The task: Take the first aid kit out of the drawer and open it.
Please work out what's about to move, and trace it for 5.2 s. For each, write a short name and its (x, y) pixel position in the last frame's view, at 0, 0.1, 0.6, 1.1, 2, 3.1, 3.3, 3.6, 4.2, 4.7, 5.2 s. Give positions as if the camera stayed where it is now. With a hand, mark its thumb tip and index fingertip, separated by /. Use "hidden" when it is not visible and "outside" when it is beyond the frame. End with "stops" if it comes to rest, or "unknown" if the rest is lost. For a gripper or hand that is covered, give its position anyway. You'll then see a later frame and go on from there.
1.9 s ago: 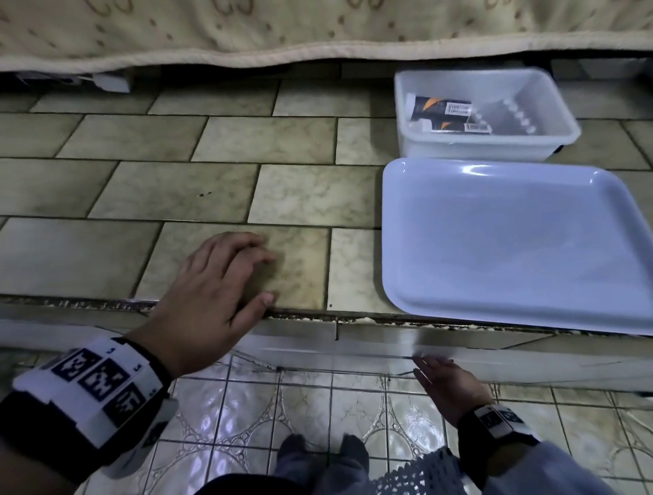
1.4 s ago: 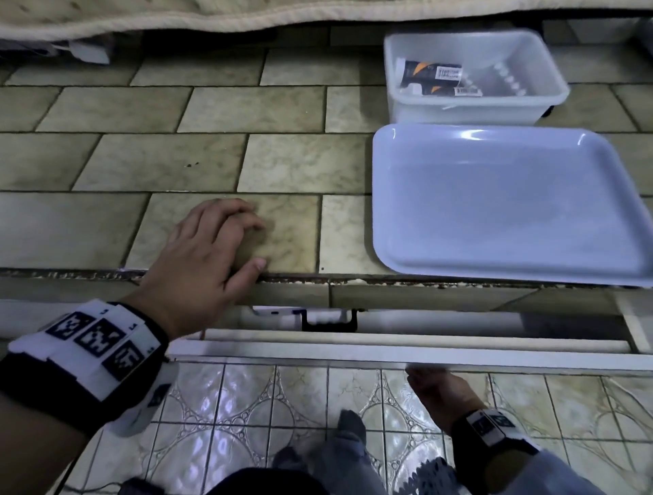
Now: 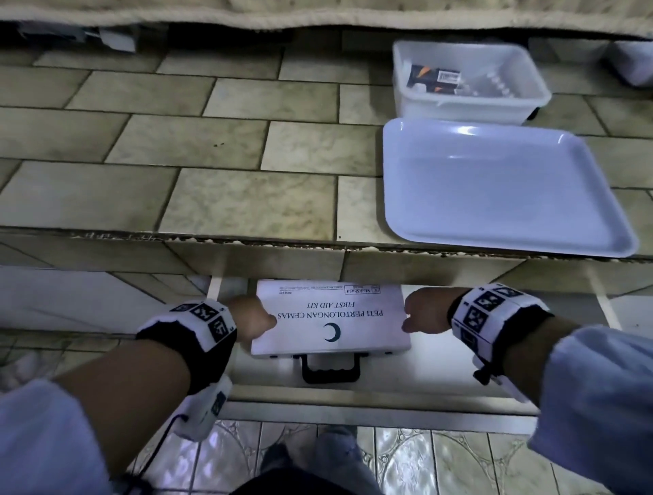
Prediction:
white drawer: (408, 373) (408, 373) (408, 373) (408, 373) (408, 373) (394, 317) (373, 301) (373, 301) hidden hidden hidden
white first aid kit case: (331, 318) (331, 317) (335, 330) (271, 347) (225, 131) (225, 134) (225, 134) (225, 134) (233, 100) (272, 65) (274, 32)
left hand: (272, 319)/(261, 332) (275, 323)/(261, 330) (254, 301)/(243, 318) (123, 325)/(119, 352) (125, 141)/(109, 101) (270, 331)/(276, 304) (260, 295)/(264, 277) (169, 187)/(161, 205) (160, 109)/(165, 121) (217, 75)/(218, 86) (191, 39)/(196, 61)
right hand: (401, 321)/(416, 325) (403, 326)/(408, 339) (400, 339)/(428, 346) (384, 340)/(446, 350) (316, 154)/(314, 103) (395, 315)/(391, 312) (338, 291)/(356, 298) (319, 149)/(313, 168) (308, 103)/(302, 112) (342, 71)/(339, 82) (355, 42)/(355, 46)

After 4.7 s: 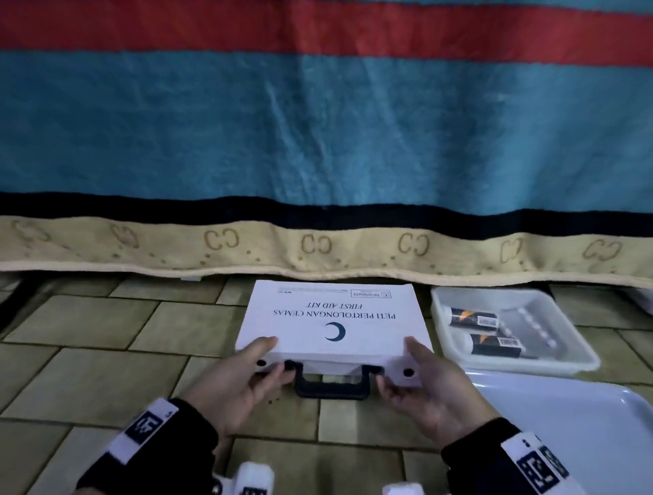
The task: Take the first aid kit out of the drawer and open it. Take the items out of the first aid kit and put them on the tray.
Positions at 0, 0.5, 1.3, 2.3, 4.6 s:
white first aid kit case: (334, 329) (343, 321) (345, 307) (345, 300) (345, 300)
left hand: (284, 342)/(283, 349) (270, 328)/(271, 343) (279, 235)/(268, 258) (425, 308)/(404, 311) unknown
right hand: (398, 336)/(396, 348) (416, 330)/(415, 332) (419, 240)/(429, 237) (448, 358)/(461, 349) unknown

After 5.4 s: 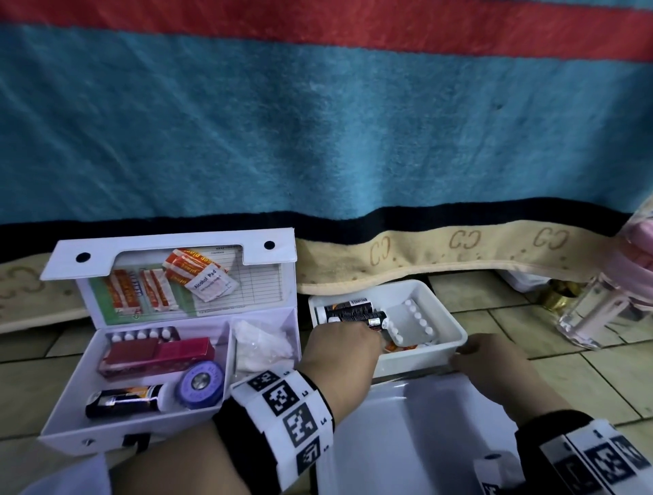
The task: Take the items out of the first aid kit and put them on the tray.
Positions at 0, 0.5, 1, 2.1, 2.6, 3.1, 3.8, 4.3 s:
white plastic tub of supplies: (388, 329) (377, 324) (375, 329) (344, 348) stops
blue tape roll: (200, 384) (200, 384) (200, 384) (189, 386) (220, 354) (348, 428) hidden hidden
left hand: (348, 350)/(366, 348) (336, 347)/(350, 347) (338, 366)/(348, 365) (100, 391)/(83, 334) (98, 390)/(85, 335) (104, 386)/(96, 338) (101, 392)/(89, 337) (96, 399)/(84, 340)
right hand: (455, 362)/(456, 366) (411, 361)/(427, 348) (441, 352)/(434, 351) (192, 372)/(195, 366) (208, 380)/(226, 363) (344, 455)/(362, 443) (134, 365)/(137, 358) (138, 351)/(139, 339)

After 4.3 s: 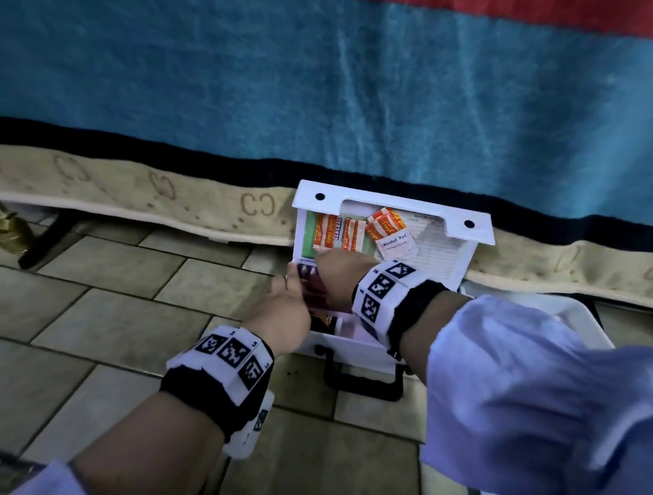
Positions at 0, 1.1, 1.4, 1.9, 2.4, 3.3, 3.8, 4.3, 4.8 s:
small flat reddish and silver packet: (311, 284) (570, 417) (552, 421) stops
black tube with white cap: (324, 322) (324, 322) (324, 322) (320, 323) (391, 311) hidden hidden hidden outside
pink Bacidin box: (316, 299) (316, 299) (316, 299) (316, 299) (316, 299) (316, 299) (332, 299) (428, 288) outside
left hand: (290, 310)/(284, 262) (296, 303)/(288, 264) (297, 304)/(290, 264) (290, 306)/(285, 259) (291, 304)/(286, 259) (295, 302)/(290, 263) (288, 305)/(286, 259) (316, 306)/(302, 271) (394, 347)/(397, 350)
right hand: (326, 283)/(323, 275) (583, 415)/(588, 429) (548, 371)/(554, 385) (348, 346)/(333, 347) (406, 327)/(401, 326) (559, 406)/(548, 399) (340, 314)/(354, 317) (468, 329)/(462, 320) outside

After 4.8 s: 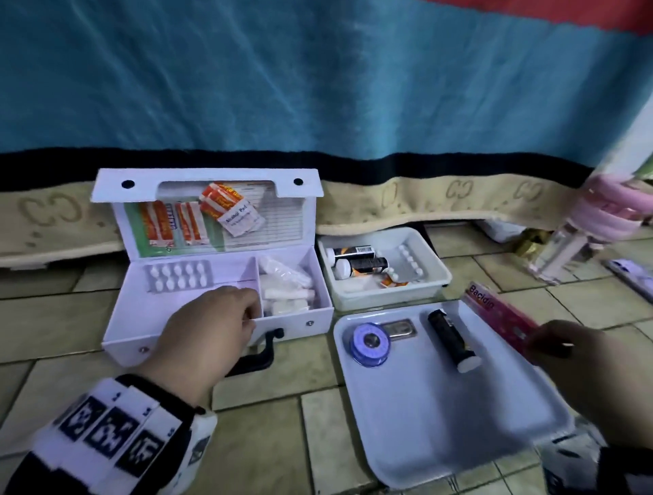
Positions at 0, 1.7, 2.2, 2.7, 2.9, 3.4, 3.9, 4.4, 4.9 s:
pink Bacidin box: (502, 319) hidden hidden hidden hidden (475, 337) stops
blister pack of white pills: (179, 276) (165, 280) (175, 303) (204, 305) (215, 265) (403, 383) (388, 387) stops
long plastic-wrapped bandage roll: (286, 272) (286, 272) (286, 272) (286, 272) (286, 272) (286, 272) (286, 272) (283, 269) (340, 232)
left hand: (255, 318)/(256, 320) (159, 339)/(159, 342) (169, 335)/(178, 331) (160, 337)/(158, 342) (155, 338)/(161, 341) (171, 342)/(167, 342) (174, 346)/(169, 343) (171, 343)/(169, 340) (161, 339)/(166, 338)
right hand: (528, 363)/(526, 361) (180, 285)/(164, 271) (187, 322)/(186, 311) (203, 298)/(220, 299) (213, 259)/(225, 260) (413, 376)/(408, 379) (396, 419)/(383, 391) (295, 266)/(289, 266) (339, 263)/(336, 247)

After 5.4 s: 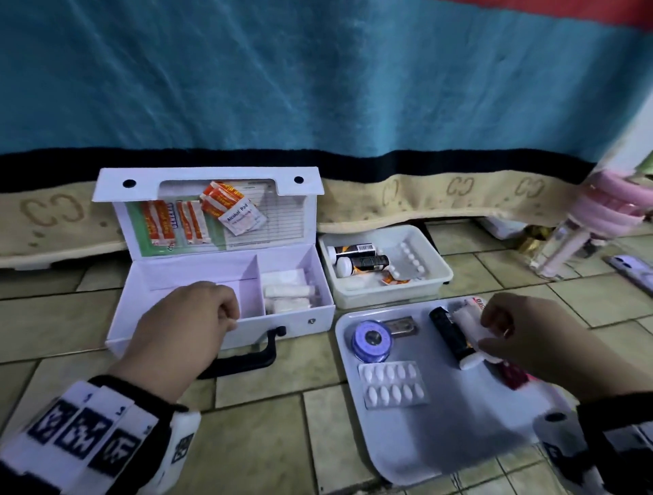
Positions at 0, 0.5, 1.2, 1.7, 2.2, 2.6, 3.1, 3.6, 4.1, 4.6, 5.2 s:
long plastic-wrapped bandage roll: (474, 329) (440, 330) hidden hidden (450, 349) (450, 349) (450, 349) (450, 349) (450, 349) hidden hidden
thick white gauze roll: (289, 300) (289, 300) (283, 299) (346, 234) (437, 313) (428, 325) (428, 328) (429, 331) (430, 334) hidden hidden
flat white gauze pad packet: (284, 280) (284, 280) (284, 280) (284, 280) (284, 280) (284, 280) (275, 286) (307, 273) (407, 432) (403, 421) (403, 421)
right hand: (483, 344)/(486, 328) (437, 357)/(432, 327) (307, 316)/(288, 315) (352, 260)/(361, 254) (430, 330)/(449, 313) (423, 342)/(440, 321) (266, 291)/(304, 305) (319, 283)/(316, 282) (436, 452)/(412, 435) (350, 369)/(359, 361) (273, 193)/(254, 173)

